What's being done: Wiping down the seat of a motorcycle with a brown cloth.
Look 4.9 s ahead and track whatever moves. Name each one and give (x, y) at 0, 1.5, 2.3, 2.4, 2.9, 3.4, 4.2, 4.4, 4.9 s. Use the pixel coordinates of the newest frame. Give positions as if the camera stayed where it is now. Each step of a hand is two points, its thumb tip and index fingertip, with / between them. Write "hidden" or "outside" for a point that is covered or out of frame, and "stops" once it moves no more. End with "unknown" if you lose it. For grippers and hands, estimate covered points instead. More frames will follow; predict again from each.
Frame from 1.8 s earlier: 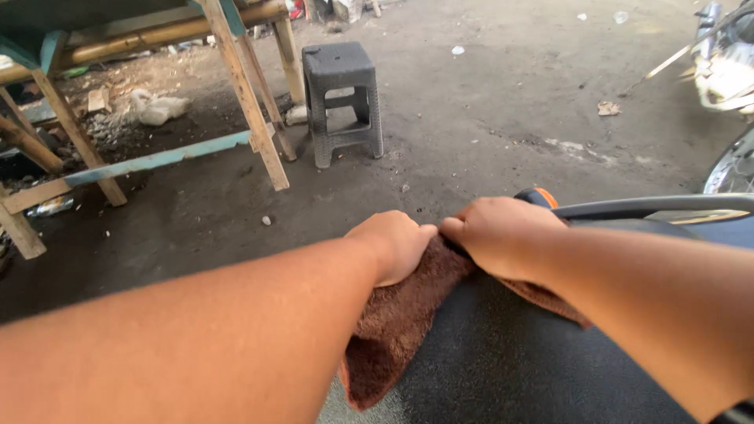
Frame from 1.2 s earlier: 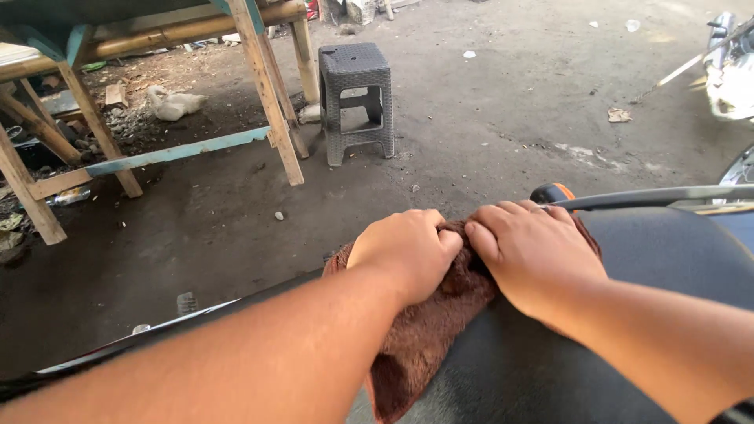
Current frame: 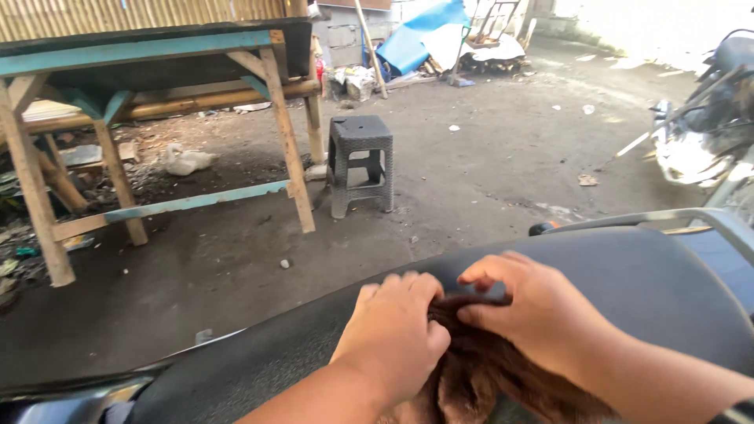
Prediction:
brown cloth: (471, 359) (515, 328) (474, 373) (470, 366) (475, 289) (477, 268) (496, 388) (472, 385) (422, 332)
left hand: (439, 332)/(438, 299) (513, 297)/(493, 260) (472, 359)/(482, 322) (471, 345)/(482, 315) (464, 249)/(459, 258) (463, 230)/(458, 246) (500, 362)/(497, 317) (471, 361)/(465, 313) (413, 305)/(406, 270)
right hand: (471, 314)/(467, 281) (482, 264)/(459, 234) (453, 317)/(434, 273) (452, 308)/(434, 266) (452, 226)/(447, 234) (463, 222)/(449, 210) (487, 319)/(474, 273) (453, 325)/(437, 278) (394, 272)/(378, 243)

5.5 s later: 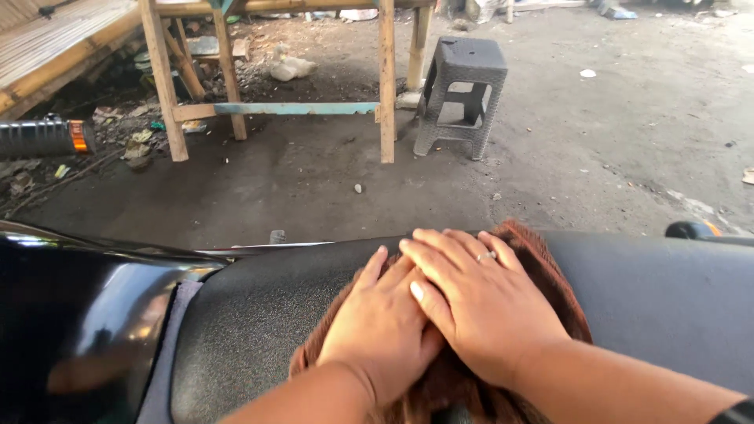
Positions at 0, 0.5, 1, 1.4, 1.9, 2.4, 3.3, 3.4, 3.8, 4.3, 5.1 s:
brown cloth: (448, 363) (452, 407) (530, 328) (541, 282) (545, 297) (508, 377) (524, 335) (534, 323) (539, 284) (531, 333) (500, 391)
left hand: (448, 323)/(443, 271) (448, 390)/(462, 338) (543, 286)/(547, 263) (549, 242)/(544, 249) (555, 255)/(548, 260) (503, 352)/(521, 305) (523, 307)/(530, 277) (540, 290)/(540, 273) (544, 246)/(535, 258) (541, 295)/(538, 276) (494, 404)/(508, 361)
right hand: (421, 291)/(415, 245) (445, 353)/(442, 293) (551, 256)/(538, 218) (551, 215)/(536, 216) (559, 233)/(542, 213) (512, 312)/(512, 251) (532, 276)/(515, 230) (546, 263)/(525, 227) (545, 219)/(544, 241) (551, 270)/(550, 218) (507, 363)/(521, 293)

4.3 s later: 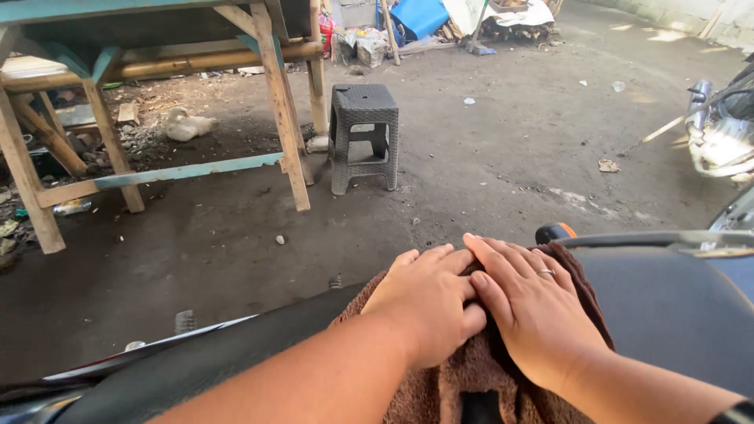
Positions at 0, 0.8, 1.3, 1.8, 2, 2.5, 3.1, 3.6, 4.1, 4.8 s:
brown cloth: (477, 351) (461, 422) (496, 339) (495, 320) (492, 335) (450, 412) (446, 415) (483, 375) (547, 322) (512, 365)
left hand: (478, 311)/(472, 291) outside/(463, 386) (500, 297)/(497, 287) (500, 281)/(494, 281) (500, 294)/(496, 284) outside/(460, 390) outside/(462, 398) (487, 357)/(490, 323) (560, 281)/(567, 262) (508, 347)/(516, 315)
right hand: (481, 284)/(470, 234) (462, 390)/(460, 313) (506, 276)/(491, 234) (505, 265)/(490, 250) (506, 285)/(487, 249) (457, 393)/(462, 317) (454, 393)/(462, 313) (495, 322)/(493, 258) (569, 266)/(571, 223) (517, 323)/(531, 262)

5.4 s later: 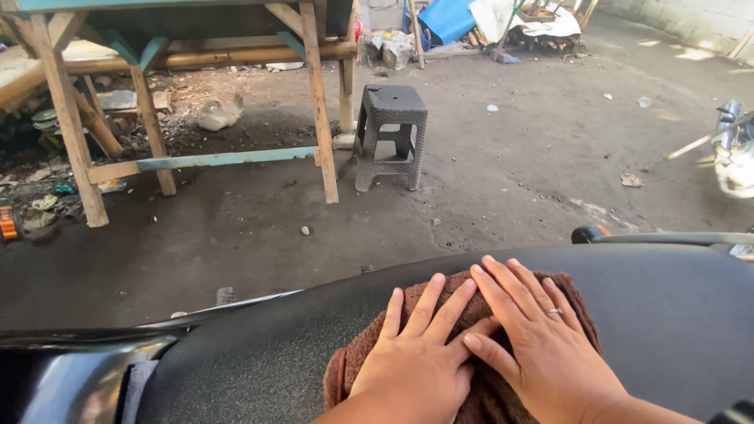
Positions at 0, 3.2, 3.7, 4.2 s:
brown cloth: (477, 371) (521, 343) (499, 347) (519, 356)
right hand: (475, 341)/(484, 267) (500, 352)/(476, 302) (481, 353)/(463, 295) (514, 370)/(487, 318)

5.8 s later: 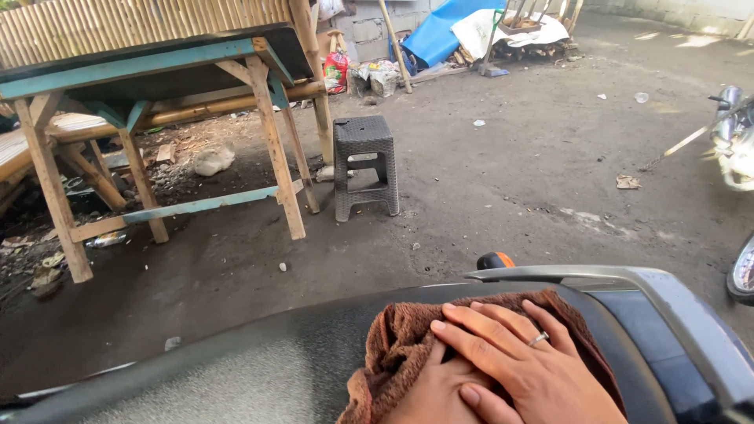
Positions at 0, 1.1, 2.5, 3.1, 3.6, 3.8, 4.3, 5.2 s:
brown cloth: (471, 371) (345, 381) (468, 336) (458, 347) (425, 348) (398, 373) (332, 415) (387, 356)
left hand: (498, 404)/(509, 347) outside/(409, 376) (421, 295)/(430, 258) (470, 295)/(470, 244) (431, 308)/(434, 254) (408, 339)/(416, 272) (335, 394)/(342, 318) (384, 319)/(378, 271)
right hand: (462, 393)/(442, 326) (336, 381)/(337, 321) (486, 291)/(473, 242) (474, 303)/(473, 252) (445, 323)/(457, 264) (426, 355)/(435, 287) (352, 391)/(360, 319) (400, 322)/(407, 271)

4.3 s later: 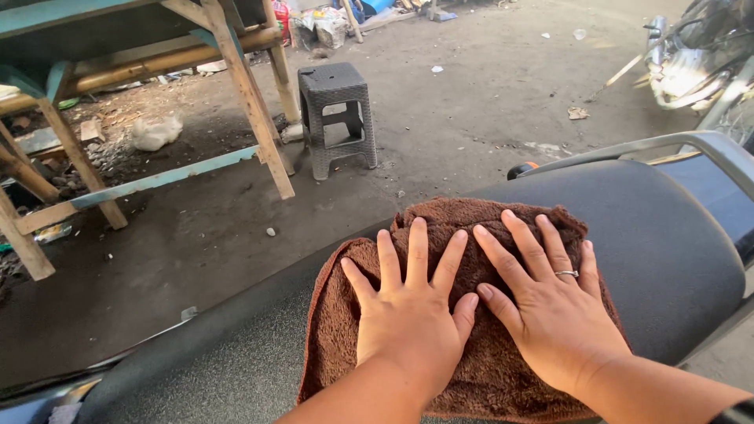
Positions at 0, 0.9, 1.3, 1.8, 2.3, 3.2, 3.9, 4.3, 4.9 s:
brown cloth: (471, 318) (502, 260) (521, 247) (543, 248) (585, 258) (562, 253) (599, 254) (650, 269) (579, 251)
left hand: (472, 297)/(460, 227) (499, 224)/(470, 185) (517, 199)/(487, 192) (532, 195)/(500, 183) (572, 261)/(545, 188) (546, 203)/(512, 186) (572, 226)/(545, 173) (636, 271)/(640, 185) (582, 216)/(569, 159)
right hand: (483, 294)/(477, 227) (509, 227)/(500, 182) (530, 208)/(517, 186) (554, 202)/(531, 177) (603, 257)/(582, 187) (566, 216)/(543, 178) (622, 224)/(588, 191) (650, 231)/(613, 181) (541, 206)/(501, 168)

